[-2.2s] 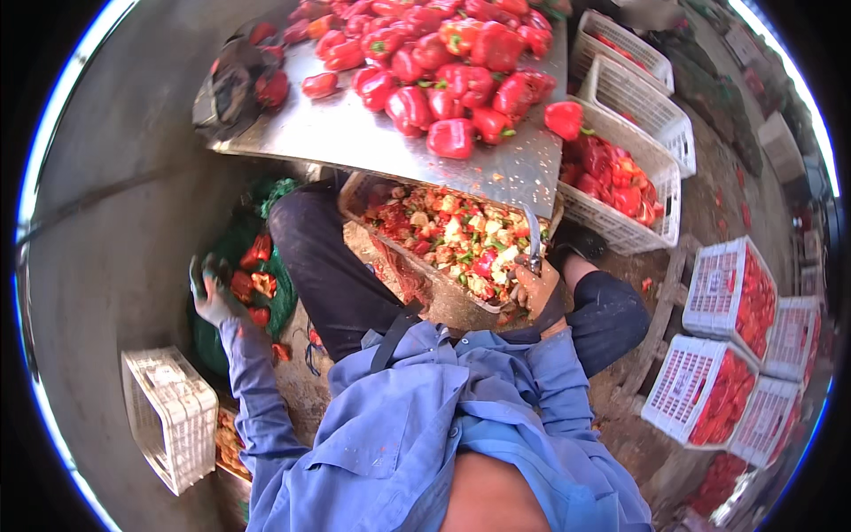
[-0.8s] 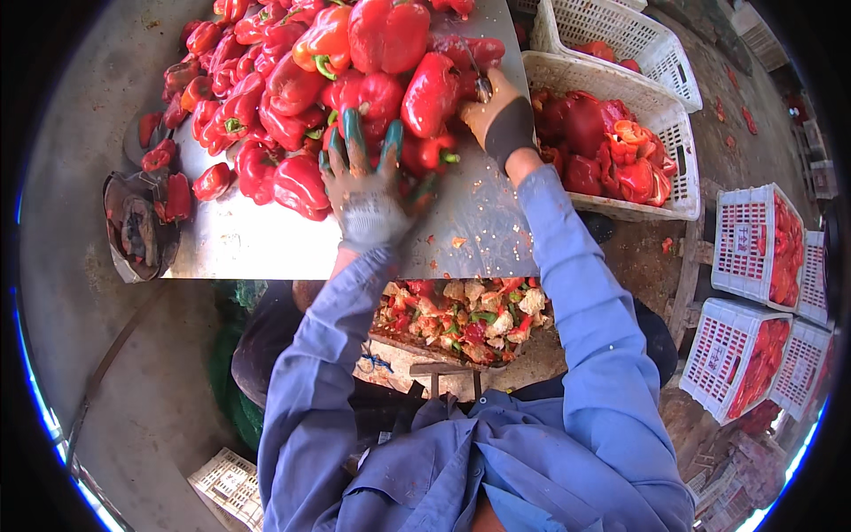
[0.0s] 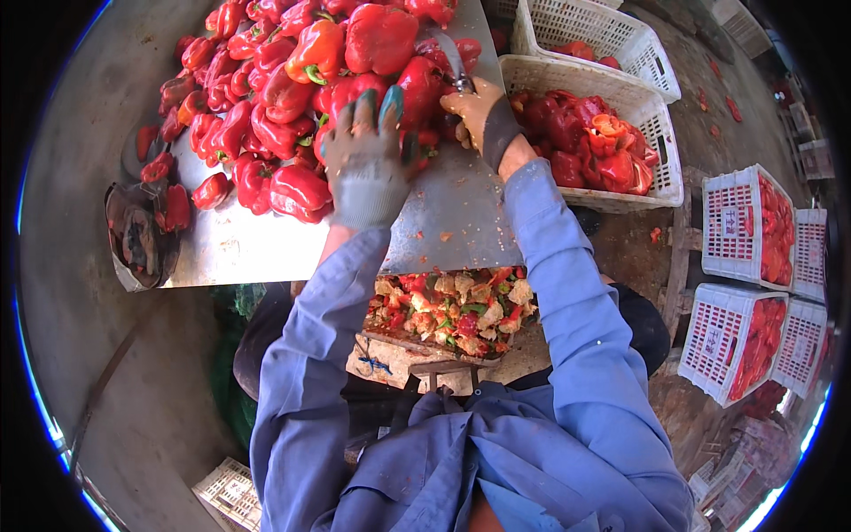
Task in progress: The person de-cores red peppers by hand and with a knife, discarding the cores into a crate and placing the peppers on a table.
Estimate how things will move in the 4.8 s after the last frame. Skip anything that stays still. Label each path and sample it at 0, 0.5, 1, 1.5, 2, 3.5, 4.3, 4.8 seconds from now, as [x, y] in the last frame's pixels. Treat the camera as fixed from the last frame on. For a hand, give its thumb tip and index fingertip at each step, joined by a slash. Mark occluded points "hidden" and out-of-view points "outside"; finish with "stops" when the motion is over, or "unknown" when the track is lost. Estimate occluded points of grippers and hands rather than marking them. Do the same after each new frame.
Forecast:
curved knife: [455, 63] [486, 93] [502, 122] [507, 239] [451, 239] [402, 321] [510, 167] [486, 209]
split red bell pepper: [356, 98] [399, 91] [417, 159] [435, 240] [423, 240] [424, 268] [453, 198] [452, 235]
left hand: [407, 139]/[390, 96] [417, 110]/[404, 69] [400, 171]/[387, 149] [412, 273]/[417, 248] [428, 288]/[411, 255] [374, 302]/[379, 275] [380, 293]/[381, 272] [398, 292]/[395, 270]
right hand: [444, 101]/[450, 96] [470, 131]/[477, 135] [475, 168]/[481, 178] [479, 254]/[478, 258] [450, 264]/[466, 248] [445, 334]/[441, 307] [478, 241]/[485, 234] [470, 267]/[476, 258]

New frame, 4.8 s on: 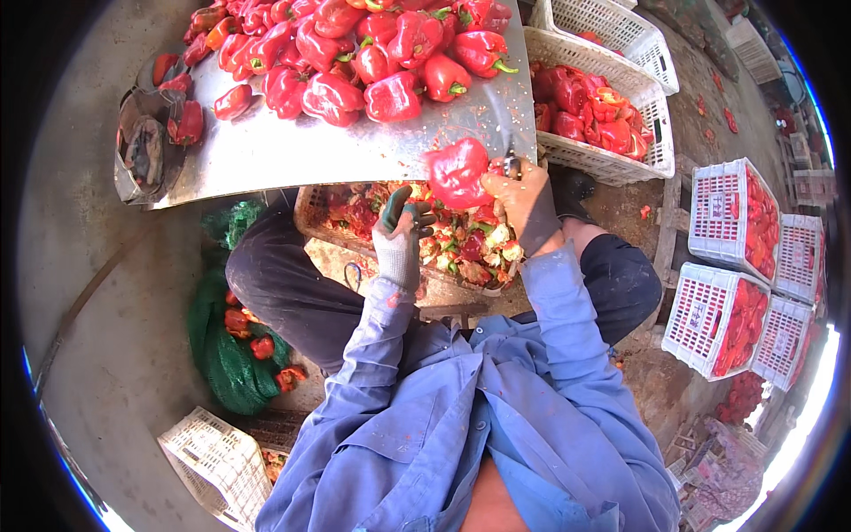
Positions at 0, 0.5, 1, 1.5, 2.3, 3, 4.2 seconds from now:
curved knife: [504, 129] [644, 73] [562, 130] [517, 119] [470, 196] [496, 180] [445, 207]
split red bell pepper: [459, 173] [598, 110] [568, 92] stops
red bell pepper: [416, 39] [416, 39] [429, 30] [465, 130] [457, 241] [446, 231] [433, 219]
left hand: [409, 205]/[407, 189] [402, 83]/[385, 50] [432, 43]/[409, 11] [472, 145]/[431, 97] [451, 234]/[464, 220] [411, 227]/[447, 204] [434, 231]/[430, 201]
right hand: [485, 178]/[490, 174] [621, 105]/[629, 109] [540, 161]/[543, 161] [485, 149]/[481, 147] [472, 249]/[478, 213] [482, 223]/[484, 201] [476, 243]/[474, 200]

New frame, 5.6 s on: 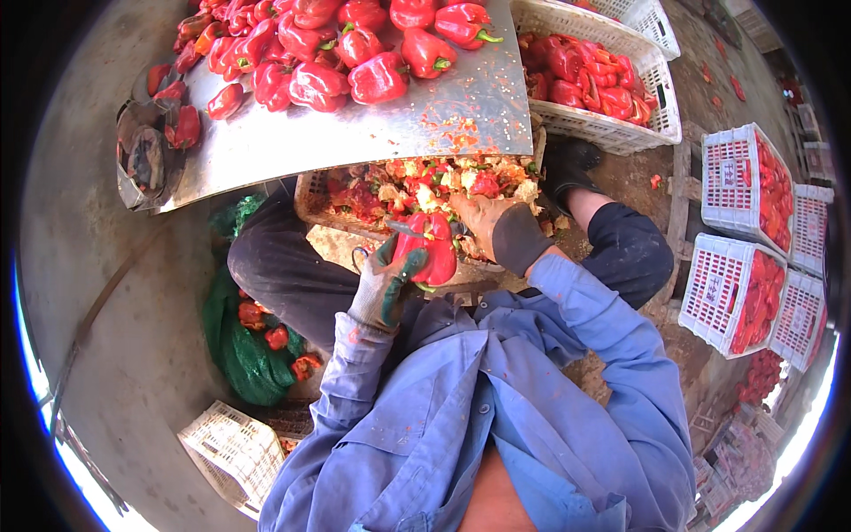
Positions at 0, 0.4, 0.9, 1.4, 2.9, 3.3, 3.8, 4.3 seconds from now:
curved knife: [416, 233] [432, 222] [500, 178] [484, 164] [450, 113] [425, 100] [428, 107] [444, 112]
red bell pepper: [425, 249] [416, 271] [424, 166] [436, 132] [416, 141] [415, 145] [419, 151] [384, 187]
left hand: [420, 251]/[424, 232] [400, 275]/[417, 261] [431, 183]/[399, 140] [441, 154]/[410, 117] [407, 141]/[392, 123] [418, 150]/[406, 126] [410, 148]/[401, 134] [368, 195]/[359, 175]
right hand: [477, 227]/[455, 196] [480, 233]/[474, 219] [492, 214]/[497, 198] [478, 187]/[483, 171] [450, 147]/[458, 155] [441, 126]/[452, 119] [443, 137]/[456, 130] [436, 122]/[445, 109]

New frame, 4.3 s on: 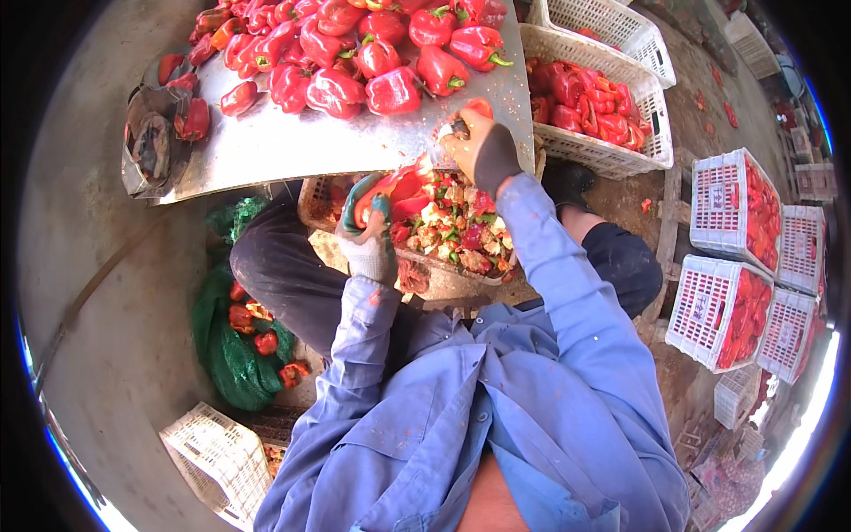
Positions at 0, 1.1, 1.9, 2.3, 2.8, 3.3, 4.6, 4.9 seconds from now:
curved knife: [455, 129] [548, 101] [476, 198] [483, 195] [533, 146] [664, 82] [451, 161] [447, 147]
red bell pepper: [394, 92] [394, 92] [394, 92] [394, 92] [394, 92] [400, 95] [418, 135] [431, 138]
red pepper slice: [476, 110] [499, 130] [463, 208] [457, 234] [525, 134] [619, 76] hidden hidden
left hand: [378, 203]/[370, 183] [465, 135]/[450, 104] [432, 215]/[430, 192] [419, 205]/[414, 195] [408, 202]/[389, 173] [402, 123]/[412, 79] [407, 143]/[392, 124] [426, 146]/[402, 125]
right hand: [447, 138]/[456, 127] [535, 129]/[545, 134] [468, 214]/[478, 214] [474, 233]/[482, 232] [535, 158]/[542, 152] [629, 103]/[632, 114] [451, 184]/[459, 171] [439, 178]/[449, 168]

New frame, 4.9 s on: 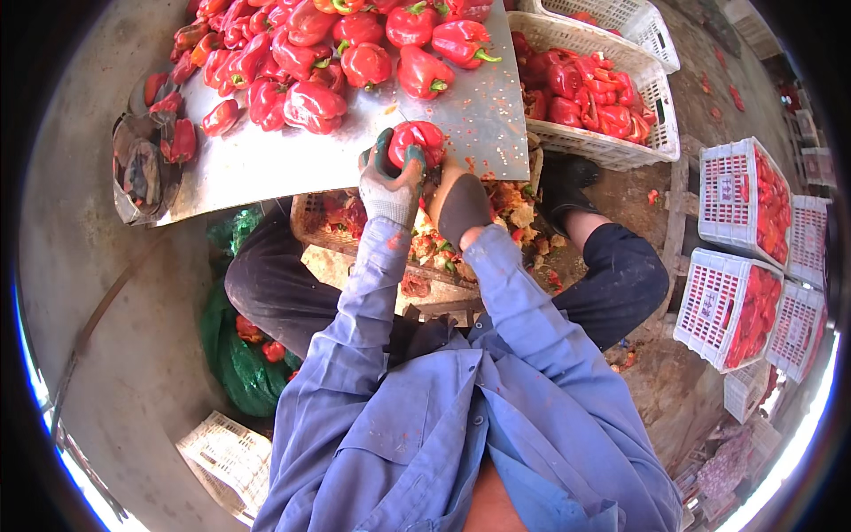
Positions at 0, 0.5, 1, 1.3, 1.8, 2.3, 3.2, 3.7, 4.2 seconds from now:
curved knife: [433, 156] [425, 134] [429, 105] [433, 127] [410, 116] [388, 175] [458, 171] [398, 206] [461, 203]
red bell pepper: [416, 145] [407, 149] [412, 149] [412, 159] [394, 197] [401, 210] [440, 231] stops
red pepper half with core: hidden [439, 125] [457, 114] [457, 114] [444, 118] [471, 125] stops
left hand: [412, 155]/[386, 133] [400, 155]/[386, 134] [404, 155]/[395, 138] [413, 172]/[399, 141] [376, 206]/[385, 170] [380, 218]/[400, 184] [406, 227]/[432, 203] [404, 222]/[431, 210] [408, 221]/[438, 208]
right hand: [428, 187]/[439, 175] [434, 175]/[437, 174] [426, 140]/[439, 138] [424, 143]/[438, 136] [412, 150]/[426, 134] [422, 209]/[428, 183] [452, 206]/[460, 201] [439, 233]/[444, 213] [450, 215]/[456, 201]

